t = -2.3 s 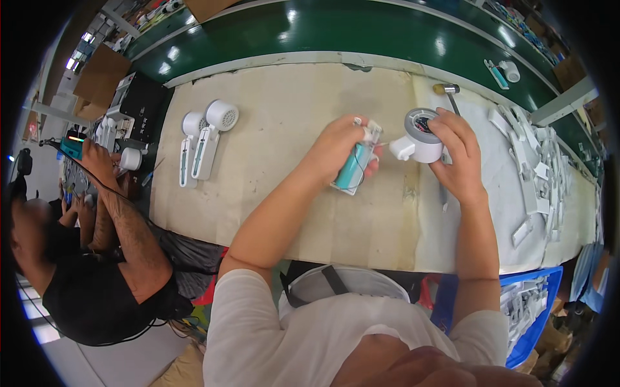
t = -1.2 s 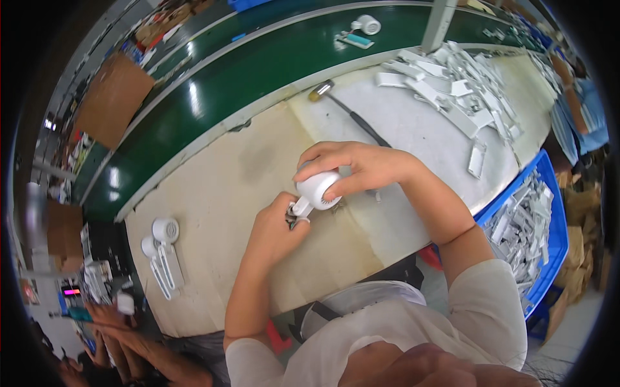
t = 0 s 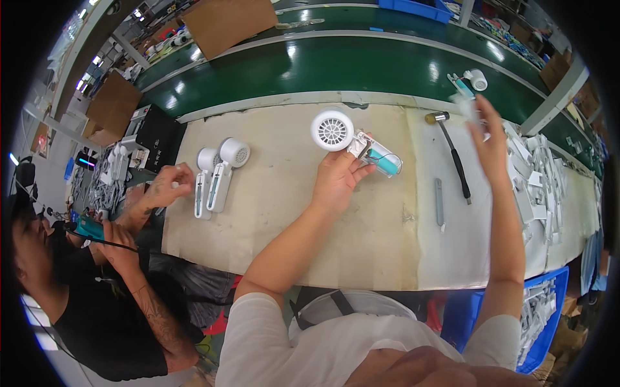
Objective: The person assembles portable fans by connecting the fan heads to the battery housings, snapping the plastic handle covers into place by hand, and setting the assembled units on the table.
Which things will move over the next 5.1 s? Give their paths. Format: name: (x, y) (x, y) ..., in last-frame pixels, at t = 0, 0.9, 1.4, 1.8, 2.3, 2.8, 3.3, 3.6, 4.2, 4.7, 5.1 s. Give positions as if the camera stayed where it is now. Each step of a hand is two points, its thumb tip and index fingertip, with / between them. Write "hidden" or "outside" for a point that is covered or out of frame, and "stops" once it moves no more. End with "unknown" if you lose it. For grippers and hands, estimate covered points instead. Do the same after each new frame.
white round fan head: (332, 131) (310, 132) (299, 137) (292, 129) (304, 132) (310, 129) (304, 126) (303, 133) (280, 152) (297, 146) (305, 142)
white housing with teal battery: (378, 156) (361, 140) (378, 163) (365, 147) (372, 151) (375, 156) (355, 144) (373, 152) (363, 156) (374, 160) (375, 156)
white plastic handle cover: (469, 109) (368, 157) (363, 178) (350, 165) (360, 166) (360, 168) (348, 158) (357, 165) (347, 169) (354, 173) (358, 168)
left hand: (352, 146)/(358, 133) (346, 145)/(339, 126) (340, 156)/(341, 133) (326, 144)/(330, 126) (338, 146)/(339, 129) (339, 145)/(348, 130) (323, 135)/(334, 126) (340, 152)/(339, 128) (334, 168)/(326, 136) (338, 161)/(338, 135) (340, 152)/(340, 133)
right hand: (470, 129)/(477, 103) (377, 171)/(387, 140) (385, 186)/(392, 178) (368, 178)/(374, 169) (381, 165)/(380, 171) (377, 180)/(381, 173) (392, 164)/(378, 166) (378, 182)/(380, 159) (395, 162)/(371, 166) (378, 188)/(381, 168) (375, 181)/(378, 174)

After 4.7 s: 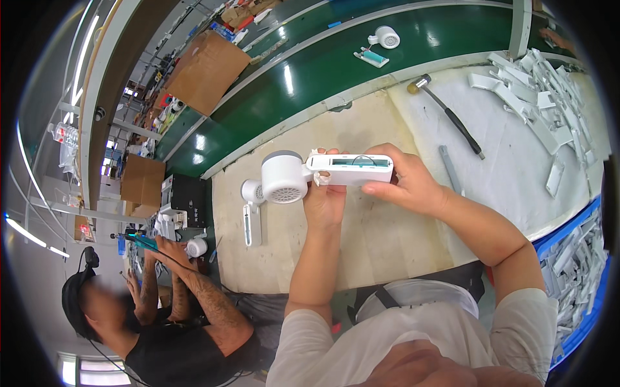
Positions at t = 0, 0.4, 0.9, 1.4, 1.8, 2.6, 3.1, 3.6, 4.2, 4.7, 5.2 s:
white round fan head: (284, 177) (293, 169) (266, 183) (256, 187) stops
white housing with teal battery: (352, 163) (356, 156) (255, 218) stops
white plastic handle cover: (351, 177) (354, 170) (301, 198) (260, 220) stops
white round fan head: (387, 38) (387, 38) (387, 38) (300, 74) (297, 176) (354, 161) (358, 161) (362, 177) (354, 139) (279, 155) (245, 172)
white housing with teal battery: (372, 58) (372, 58) (356, 63) (338, 76) (343, 173) (338, 203) (348, 209) (364, 192) (366, 195) (344, 182) (317, 156)
white plastic handle cover: hidden hidden hidden hidden hidden hidden hidden hidden hidden (474, 89) (383, 178)
left hand: (322, 176)/(318, 151) (325, 166)/(323, 147) (268, 204)/(254, 192) (311, 150)/(328, 145) (333, 145)/(352, 136) (350, 162)/(364, 158) (376, 178)/(375, 172) (385, 198)/(378, 185) (371, 173)/(379, 165) (337, 159)/(343, 146) (299, 155)/(306, 139)
right hand: (368, 185)/(368, 164) (367, 179)/(372, 170) (365, 72)/(371, 63) (349, 92)/(352, 89) (375, 186)/(364, 141) (409, 159)/(386, 129) (416, 139)/(391, 128) (411, 182)/(386, 159) (458, 102)/(455, 87) (484, 104)/(471, 74) (405, 177)/(387, 162)

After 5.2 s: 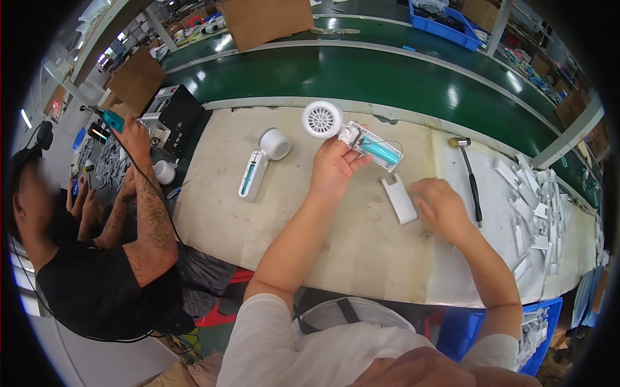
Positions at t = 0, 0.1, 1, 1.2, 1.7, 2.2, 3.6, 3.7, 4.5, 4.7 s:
white round fan head: (323, 119) (322, 121) (328, 139) (306, 133) (295, 139) (284, 134) (285, 151) stops
white housing with teal battery: (375, 148) (373, 145) (368, 148) (368, 150) (365, 156) (356, 158) (260, 183) stops
white plastic handle cover: (398, 198) (398, 197) (382, 161) (373, 165) (367, 170) (355, 171) (265, 187) stops
left hand: (341, 135)/(352, 125) (343, 136)/(351, 126) (365, 152)/(367, 136) (353, 148)/(348, 129) (357, 154)/(360, 133) (357, 159)/(350, 129) (418, 201)/(423, 190) (418, 201)/(423, 191) (420, 198)/(423, 192) (419, 203)/(425, 197)
right hand: (417, 208)/(409, 187) (409, 202)/(411, 175) (395, 178)/(391, 146) (398, 175)/(414, 141) (402, 177)/(401, 176) (391, 197)/(406, 184) (556, 328)/(546, 328) (556, 330)/(548, 329) (484, 206)/(475, 216) (369, 212)/(361, 197)

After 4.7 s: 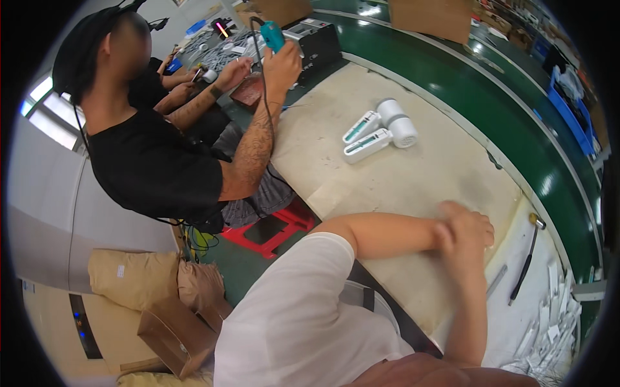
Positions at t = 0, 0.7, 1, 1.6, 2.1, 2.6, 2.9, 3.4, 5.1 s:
left hand: (479, 249)/(487, 248) (480, 254)/(482, 252) (479, 253)/(482, 250) (472, 261)/(476, 253) (463, 229)/(473, 219) (459, 254)/(470, 246) (475, 258)/(478, 252) (475, 255)/(479, 250) (472, 265)/(487, 253)
right hand: (445, 226)/(447, 209) (415, 248)/(416, 226) (418, 247)/(419, 227) (434, 245)/(436, 237) (433, 247)/(441, 242) (427, 246)/(423, 231) (433, 245)/(429, 234) (432, 243)/(432, 228) (435, 241)/(437, 231)

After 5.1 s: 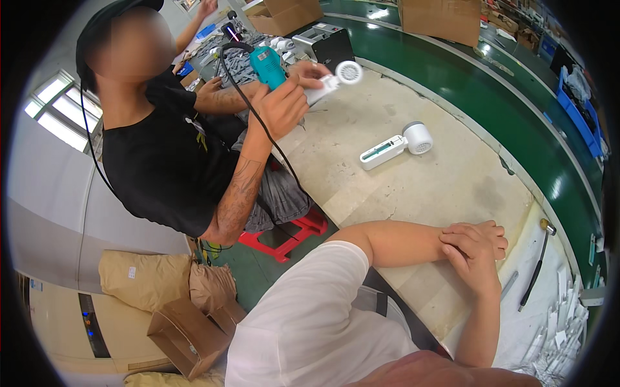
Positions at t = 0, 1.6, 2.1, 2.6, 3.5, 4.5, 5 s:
left hand: (481, 270)/(495, 258) (483, 258)/(496, 249) (485, 258)/(499, 249) (487, 251)/(496, 242) (479, 267)/(490, 260) (483, 271)/(495, 257) (481, 265)/(482, 257)

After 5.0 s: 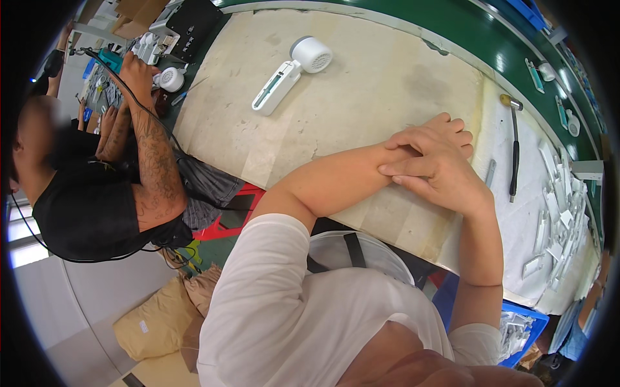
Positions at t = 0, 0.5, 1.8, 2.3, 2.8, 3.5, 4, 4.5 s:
white round fan head: (547, 72) (547, 72) (547, 72) (551, 66) (542, 81) (501, 135) (517, 130) (525, 149)
white housing with teal battery: (534, 75) (534, 75) (524, 59) (532, 69) (519, 96) (470, 136) (446, 140) (463, 136)
left hand: (452, 166)/(450, 157) (453, 167)/(453, 158) (438, 162)/(449, 156) (444, 154)/(458, 148) (449, 63)/(469, 75) (448, 91)/(462, 109) (445, 126)/(445, 124) (441, 147)/(441, 130)
right hand: (403, 178)/(390, 168) (406, 178)/(394, 164) (508, 48)/(521, 65) (511, 58)/(515, 69) (471, 107)/(485, 70) (451, 153)/(464, 103) (492, 136)/(501, 114) (483, 159)/(490, 121)

